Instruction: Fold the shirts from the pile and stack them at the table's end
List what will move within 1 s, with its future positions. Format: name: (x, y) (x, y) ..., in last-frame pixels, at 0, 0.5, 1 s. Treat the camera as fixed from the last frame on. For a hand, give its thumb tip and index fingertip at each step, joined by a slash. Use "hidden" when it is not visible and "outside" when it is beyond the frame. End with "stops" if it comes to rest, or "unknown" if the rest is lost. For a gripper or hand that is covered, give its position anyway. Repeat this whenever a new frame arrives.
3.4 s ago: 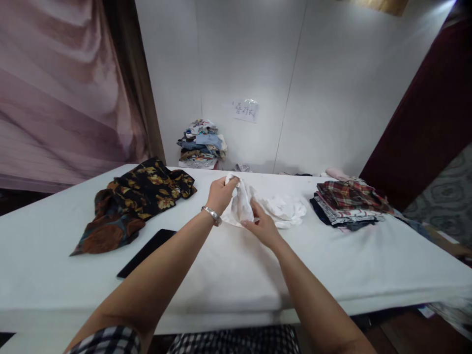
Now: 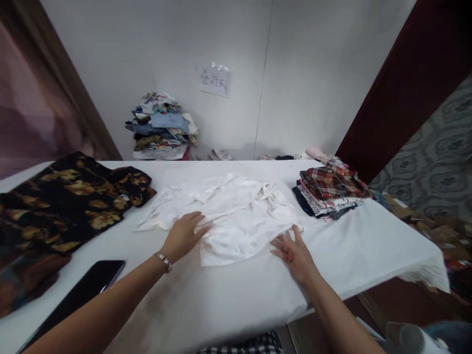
left hand: (207, 227)/(206, 218) (191, 200)/(190, 203) (212, 242)/(213, 227)
right hand: (281, 238)/(293, 225) (237, 264)/(227, 241) (251, 239)/(251, 239)

